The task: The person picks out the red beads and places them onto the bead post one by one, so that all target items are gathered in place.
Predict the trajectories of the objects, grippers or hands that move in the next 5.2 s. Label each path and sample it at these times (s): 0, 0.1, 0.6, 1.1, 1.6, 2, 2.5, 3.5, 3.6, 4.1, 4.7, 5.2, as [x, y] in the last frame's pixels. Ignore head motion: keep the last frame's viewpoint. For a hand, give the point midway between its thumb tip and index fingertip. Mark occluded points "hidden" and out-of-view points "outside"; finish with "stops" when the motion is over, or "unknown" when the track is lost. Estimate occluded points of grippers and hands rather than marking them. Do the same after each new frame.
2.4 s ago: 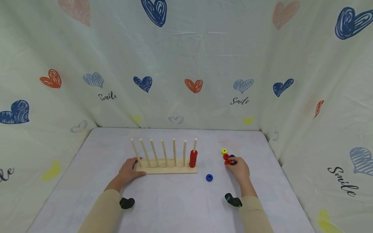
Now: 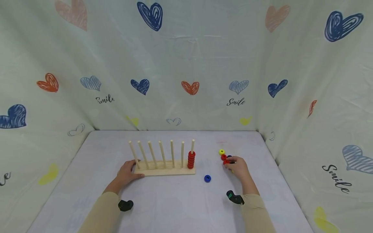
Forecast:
red bead: [226, 162] [226, 162] [224, 161] [221, 159] [219, 156] [218, 155] [215, 153] [207, 150] [206, 149] [202, 146] [198, 142] [196, 141]
right hand: [225, 164] [225, 164] [223, 164] [220, 161] [218, 158] [216, 156] [214, 154] [204, 152] [203, 151] [199, 148] [195, 142] [192, 142]

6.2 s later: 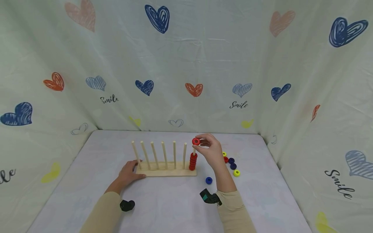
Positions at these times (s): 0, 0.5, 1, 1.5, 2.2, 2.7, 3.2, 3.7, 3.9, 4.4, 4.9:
red bead: [196, 141] [196, 141] [196, 141] [196, 142] [196, 143] [196, 143] [196, 145] [196, 145] [194, 152] stops

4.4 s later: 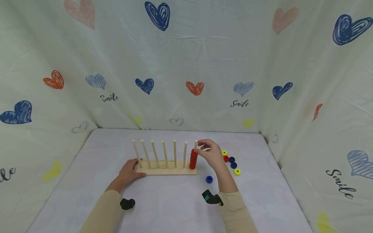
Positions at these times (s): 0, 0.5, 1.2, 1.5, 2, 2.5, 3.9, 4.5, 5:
right hand: [194, 146] [199, 149] [205, 153] [208, 154] [213, 155] [217, 160] [224, 161] stops

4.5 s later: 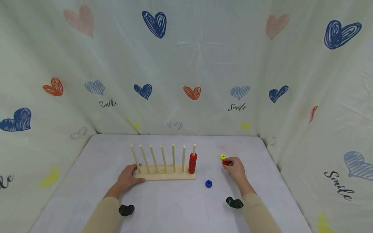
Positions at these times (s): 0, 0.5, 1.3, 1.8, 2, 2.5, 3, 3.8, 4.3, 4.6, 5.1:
red bead: [225, 162] [225, 162] [225, 162] [225, 162] [225, 162] [225, 162] [224, 162] [221, 161] [219, 160] [218, 159] [215, 157]
right hand: [224, 165] [223, 164] [223, 164] [223, 164] [224, 164] [223, 164] [223, 164] [219, 162] [217, 162] [216, 160] [212, 158]

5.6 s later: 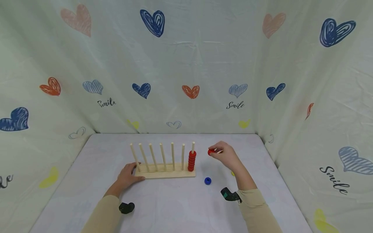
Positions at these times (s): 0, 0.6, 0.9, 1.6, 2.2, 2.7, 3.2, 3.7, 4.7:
red bead: [211, 151] [207, 148] [206, 146] [202, 143] [198, 141] [196, 141] stops
right hand: [208, 153] [204, 149] [203, 147] [199, 144] [194, 142] [191, 142] stops

